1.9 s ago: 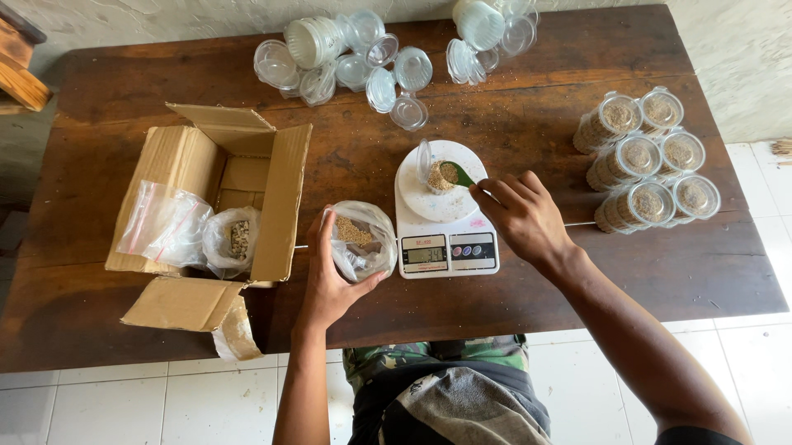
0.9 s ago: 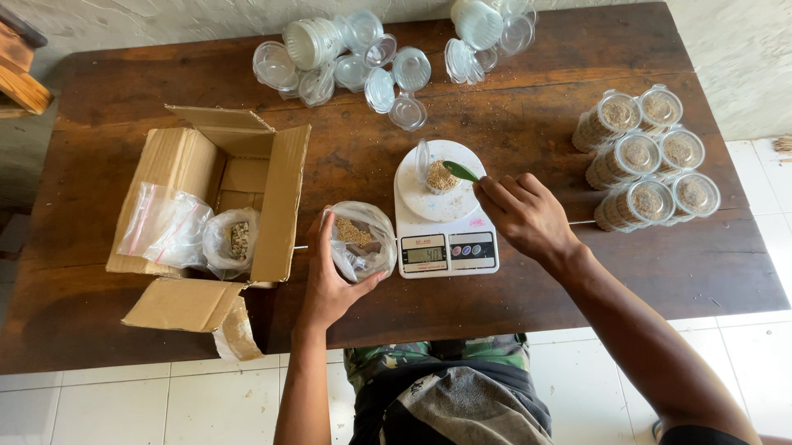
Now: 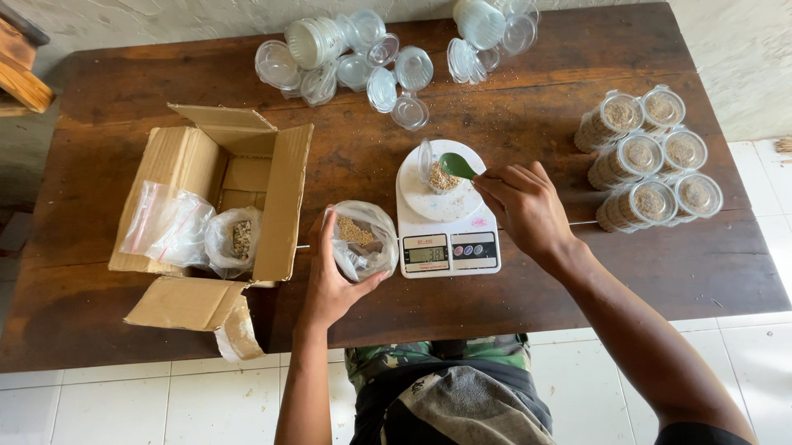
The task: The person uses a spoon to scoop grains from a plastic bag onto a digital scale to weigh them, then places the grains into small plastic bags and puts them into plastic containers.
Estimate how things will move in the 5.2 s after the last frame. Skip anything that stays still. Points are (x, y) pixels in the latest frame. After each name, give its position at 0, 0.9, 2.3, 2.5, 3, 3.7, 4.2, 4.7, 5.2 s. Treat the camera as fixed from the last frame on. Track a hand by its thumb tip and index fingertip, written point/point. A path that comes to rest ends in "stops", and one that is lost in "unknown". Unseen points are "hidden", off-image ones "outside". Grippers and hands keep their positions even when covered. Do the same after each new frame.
green plastic spoon: (459, 167) (461, 175) (365, 244) (357, 238) (350, 228) (355, 233) (364, 239) (383, 226) (454, 188)
right hand: (481, 186)/(479, 189) (480, 184)/(481, 187) (388, 250)/(389, 261) (379, 250)/(377, 255) (363, 240)/(360, 242) (367, 252)/(371, 253) (384, 255)/(385, 260) (406, 246)/(404, 250) (474, 211)/(472, 214)

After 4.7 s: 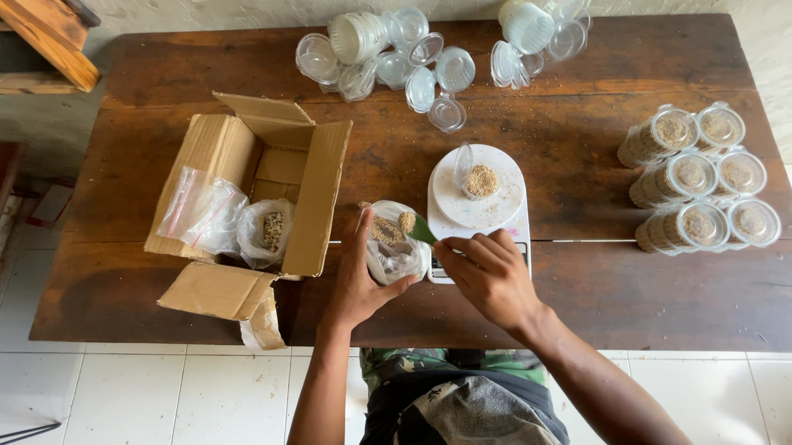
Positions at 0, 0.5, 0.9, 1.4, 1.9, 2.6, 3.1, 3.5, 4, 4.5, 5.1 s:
green plastic spoon: (420, 230) (501, 197) (508, 184) (504, 182) (509, 179) (446, 236) (396, 242) (399, 257) (407, 234) stops
left hand: (417, 281)/(371, 210) (418, 278)/(373, 210) (415, 274)/(373, 209) (412, 273)/(373, 209) (412, 274)/(373, 209) (417, 281)/(375, 211) (419, 288)/(384, 214) (417, 294)/(379, 217) (405, 291)/(369, 215) (408, 289)/(366, 215) (422, 240)/(397, 202)
right hand: (443, 252)/(440, 257) (519, 222)/(516, 226) (522, 205)/(520, 205) (520, 204)/(515, 202) (524, 202)/(521, 198) (464, 256)/(460, 259) (412, 261)/(409, 262) (400, 276)/(403, 255) (433, 271)/(439, 248) (479, 209)/(509, 147) (469, 197)/(503, 131)

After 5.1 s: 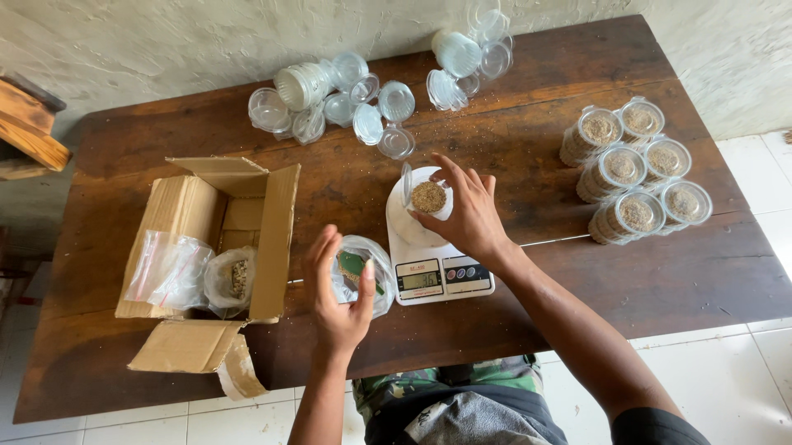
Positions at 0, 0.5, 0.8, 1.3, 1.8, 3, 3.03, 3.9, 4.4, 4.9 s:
clear lidded cup of grains: (428, 198) (417, 214) (424, 222) (419, 229) (417, 242) (417, 247) (417, 248) (426, 256) (432, 256) (438, 251)
left hand: (369, 268)/(338, 235) (357, 204)/(398, 182) (394, 209)/(419, 195) (403, 216)/(420, 199) (407, 220)/(430, 213) (413, 229)/(441, 235) (413, 229)/(441, 236) (414, 252)/(435, 229) (418, 247)/(436, 232) (425, 252)/(445, 240)
right hand: (417, 218)/(436, 153) (400, 236)/(427, 170) (414, 249)/(436, 176) (427, 263)/(424, 220) (429, 265)/(426, 243) (430, 264)/(423, 252) (430, 264)/(423, 251) (441, 273)/(429, 253) (451, 256)/(439, 251) (448, 257)/(440, 247)

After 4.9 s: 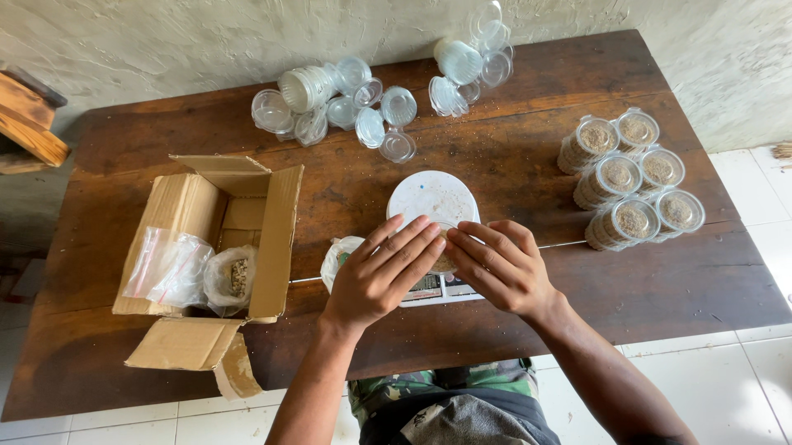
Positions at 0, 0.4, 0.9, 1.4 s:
clear lidded cup of grains: (442, 252) (439, 264) (443, 251) (468, 253)
left hand: (428, 253)/(449, 241) (430, 252)/(453, 237) (429, 261)/(450, 249) (450, 264)/(471, 262)
right hand: (451, 259)/(444, 248) (456, 267)/(445, 263) (456, 253)/(445, 246) (448, 285)/(471, 217)

